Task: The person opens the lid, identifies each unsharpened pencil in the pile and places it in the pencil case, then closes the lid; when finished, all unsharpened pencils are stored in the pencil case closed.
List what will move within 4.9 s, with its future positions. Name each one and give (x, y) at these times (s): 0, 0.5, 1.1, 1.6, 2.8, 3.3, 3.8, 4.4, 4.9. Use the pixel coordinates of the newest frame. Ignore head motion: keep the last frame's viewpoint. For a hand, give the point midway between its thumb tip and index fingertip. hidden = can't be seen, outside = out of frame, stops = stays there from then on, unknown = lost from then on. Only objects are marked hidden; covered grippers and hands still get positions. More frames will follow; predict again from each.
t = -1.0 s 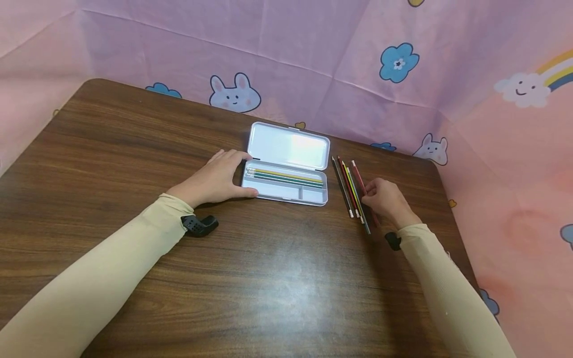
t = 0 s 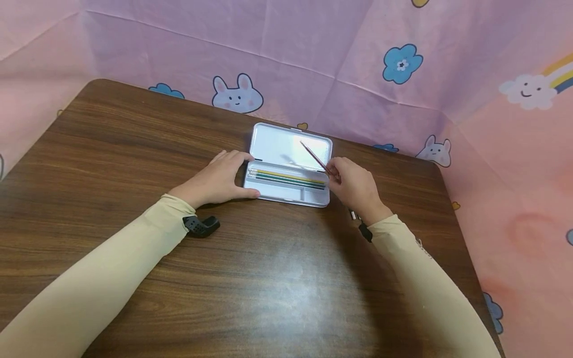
red unsharpened pencil: (325, 168) (295, 169) (285, 172) stops
green unsharpened pencil: hidden hidden hidden hidden (364, 202) (364, 202) (365, 201) (369, 198) (364, 178)
right hand: (321, 176) (288, 172) (284, 171) (306, 169) (354, 197) (354, 197) (354, 198) (361, 197) (357, 181)

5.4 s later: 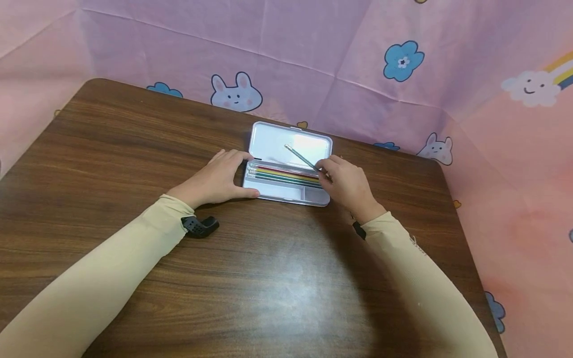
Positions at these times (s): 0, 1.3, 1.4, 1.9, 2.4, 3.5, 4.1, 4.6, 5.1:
white hinged pencil case: (288, 167) (288, 167) (288, 167) (288, 167) (288, 167) (285, 166) (280, 185) (284, 183) (288, 191)
green unsharpened pencil: (316, 169) (288, 166) (290, 166) (307, 173) (307, 173) (307, 173) (307, 173) (307, 173) hidden
left hand: (246, 175) (247, 175) (247, 175) (248, 174) (247, 170) (238, 156) (238, 168) (240, 163) (243, 166)
right hand: (310, 172) (283, 172) (283, 173) (343, 158) (336, 167) (314, 172) (311, 179) (314, 178) (325, 179)

